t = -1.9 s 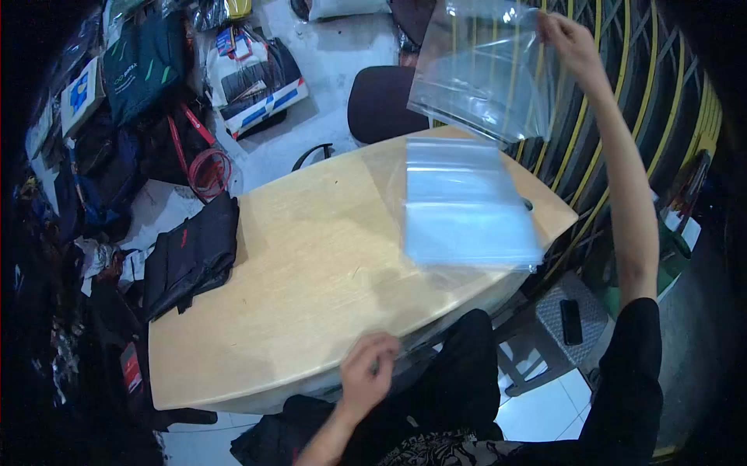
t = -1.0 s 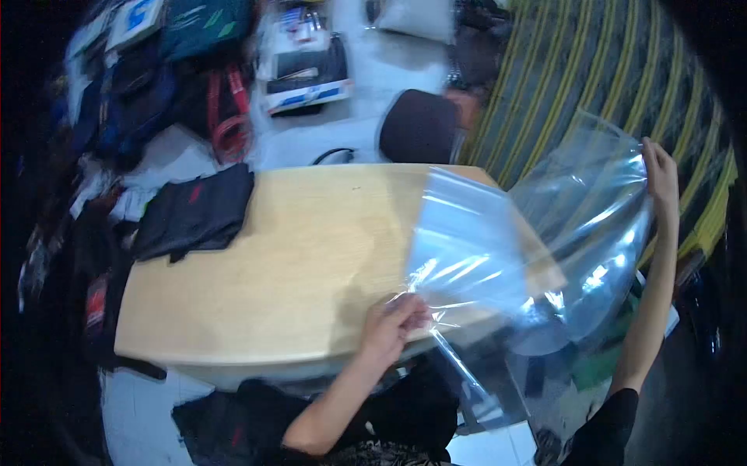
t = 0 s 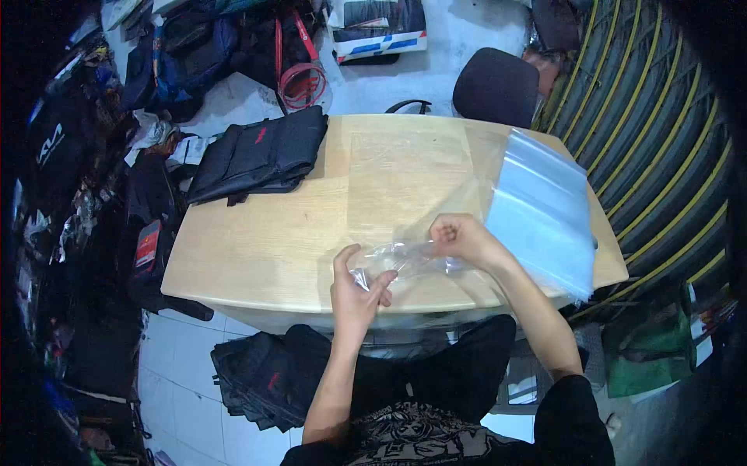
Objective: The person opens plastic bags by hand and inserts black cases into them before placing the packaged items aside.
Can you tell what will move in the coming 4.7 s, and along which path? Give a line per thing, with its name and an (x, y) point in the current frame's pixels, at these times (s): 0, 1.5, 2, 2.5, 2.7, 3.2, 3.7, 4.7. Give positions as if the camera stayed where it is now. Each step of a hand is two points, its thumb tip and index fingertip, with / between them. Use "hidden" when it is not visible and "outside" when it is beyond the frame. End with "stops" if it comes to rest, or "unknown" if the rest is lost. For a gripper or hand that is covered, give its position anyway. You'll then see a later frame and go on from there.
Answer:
clear plastic bag: (414, 210) (410, 211) (416, 206) (416, 208) (415, 205) (410, 212) (426, 207) (427, 191)
left hand: (387, 269)/(357, 249) (350, 253)/(336, 245) (367, 257)/(374, 269) (350, 244)/(348, 239) (341, 242)/(333, 228) (350, 233)/(346, 225) (424, 217)/(426, 209) (489, 235)/(501, 214)
right hand: (425, 251)/(436, 244) (481, 272)/(484, 261) (496, 246)/(490, 237) (491, 258)/(501, 263) (503, 248)/(510, 248) (481, 270)/(484, 225) (474, 253)/(485, 212) (418, 174)/(436, 148)

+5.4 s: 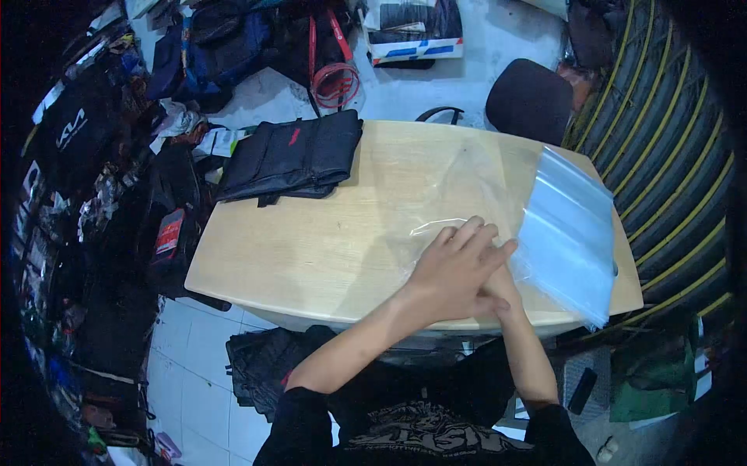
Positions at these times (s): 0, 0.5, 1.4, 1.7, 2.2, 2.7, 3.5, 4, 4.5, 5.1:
clear plastic bag: (461, 210) (469, 228) stops
black ViewSonic case: (292, 155) (290, 153) (289, 283) (293, 287) (287, 296) (292, 300) (292, 300) (261, 300) (249, 259) (367, 220)
left hand: (496, 292)/(513, 244) (329, 181)/(328, 154) (237, 358)/(225, 340) (229, 298)/(220, 292) (225, 321)/(222, 298) (225, 323)/(207, 301) (217, 310)/(216, 299) (204, 317)/(189, 303) (169, 329)/(140, 308) (346, 403)/(299, 266)
right hand: (464, 247)/(465, 228) (463, 354)/(455, 343) (322, 246)/(345, 218) (310, 252)/(343, 227) (303, 228)/(309, 238) (307, 218)/(301, 222) (279, 234)/(306, 218) (294, 288)/(294, 256) (304, 309)/(299, 233) (322, 393)/(396, 244)

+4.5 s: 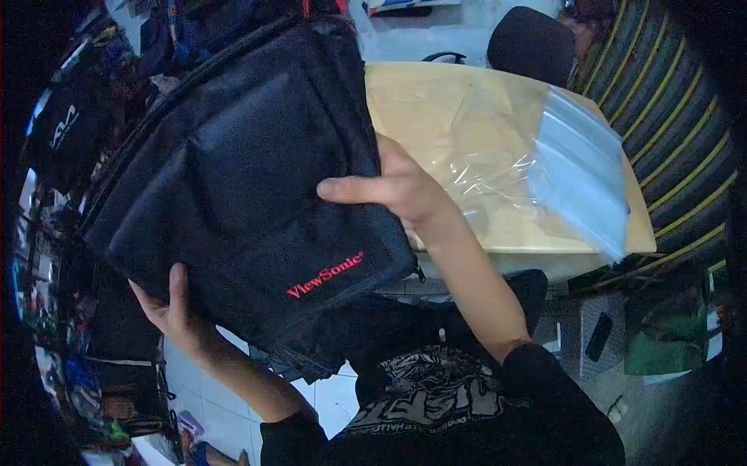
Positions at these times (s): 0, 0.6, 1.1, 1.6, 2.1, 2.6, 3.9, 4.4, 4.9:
clear plastic bag: (490, 157) (490, 157) (490, 157) (478, 144) (477, 137) (471, 136) (443, 128) (441, 124) (447, 126)
black ViewSonic case: (257, 186) (406, 119) (617, 255) (533, 274) (539, 294) (503, 264) (483, 225) (473, 225) (489, 227)
left hand: (171, 266)/(140, 252) (378, 287)/(320, 116) (493, 244)/(500, 189) (483, 184)/(490, 172) (507, 204)/(518, 194) (462, 201)/(470, 192) (538, 176)/(534, 172) stops
right hand: (320, 200)/(312, 134) (346, 277)/(423, 96) (612, 290)/(637, 237) (536, 296)/(554, 232) (509, 232)/(542, 168) (532, 191)/(525, 196) (546, 187)/(530, 180) (517, 192)/(510, 206) (616, 252)/(542, 224)

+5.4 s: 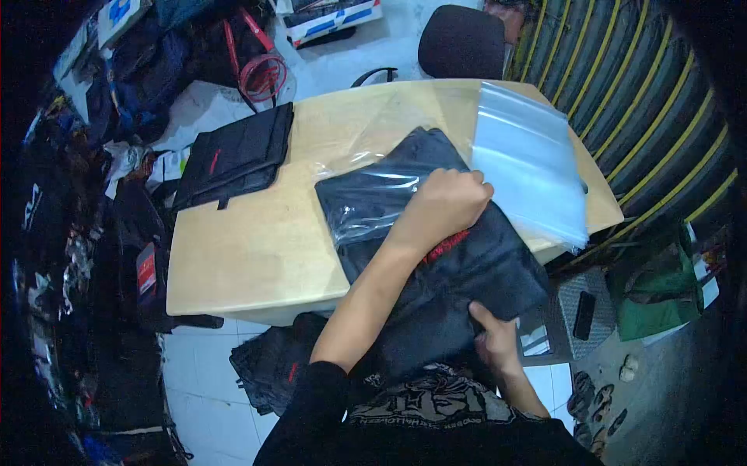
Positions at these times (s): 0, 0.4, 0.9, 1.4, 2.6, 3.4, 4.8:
clear plastic bag: (379, 163) (389, 140) (394, 152) (398, 158) (395, 159) (405, 166) (419, 159)
black ViewSonic case: (432, 250) (445, 225) (443, 224) (441, 226) (442, 233) (436, 227) (411, 145)
left hand: (482, 198)/(475, 196) (419, 193)/(427, 168) (357, 217)/(357, 212) (355, 237)/(363, 219) (366, 227)/(362, 217) (446, 207)/(451, 185) (490, 214)/(499, 198)
right hand: (472, 306)/(478, 285) (492, 261)/(493, 244) (499, 262)/(495, 254) (503, 264)/(497, 253) (505, 271)/(495, 262) (475, 268)/(472, 249) (444, 165)/(422, 165)

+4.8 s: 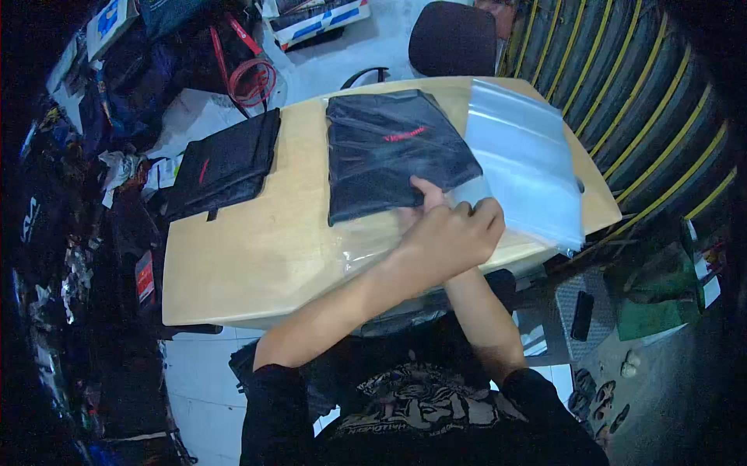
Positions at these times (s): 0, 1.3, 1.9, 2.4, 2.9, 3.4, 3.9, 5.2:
clear plastic bag: (397, 169) (380, 191) (387, 194) (380, 196) (387, 210) (386, 218) (390, 215) (384, 225)
black ViewSonic case: (394, 151) (377, 170) (380, 176) (373, 179) (380, 194) (379, 201) (381, 195) (377, 204)
left hand: (473, 224)/(483, 208) (319, 306)/(319, 289) (359, 252)/(345, 216) (354, 220)/(337, 192) (358, 126)/(342, 111) (356, 129)/(341, 115) (381, 165)/(370, 144) (327, 314)/(337, 311)
right hand: (428, 171)/(407, 170) (403, 200)/(393, 199) (469, 290)/(454, 280) (428, 207)/(436, 175) (371, 122)/(379, 104) (374, 130)/(381, 111) (389, 156)/(387, 135) (484, 312)/(483, 308)

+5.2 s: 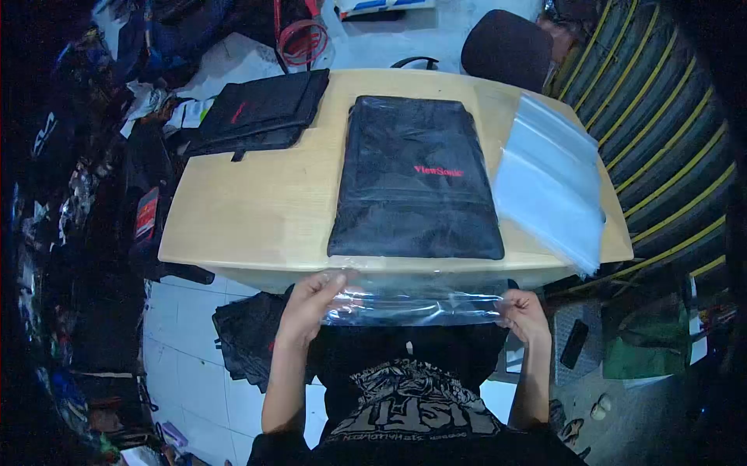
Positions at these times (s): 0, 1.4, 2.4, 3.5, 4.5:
clear plastic bag: (416, 204) (232, 444) (245, 405) hidden hidden
black ViewSonic case: (416, 181) (235, 439) (236, 405) hidden hidden
left hand: (344, 278)/(354, 278) outside/(198, 465) (224, 419)/(229, 426) (434, 311)/(448, 309) (528, 171)/(525, 177)
right hand: (498, 311)/(498, 308) (333, 308)/(333, 307) (349, 336)/(351, 337) (559, 196)/(561, 201) (594, 167)/(592, 179)

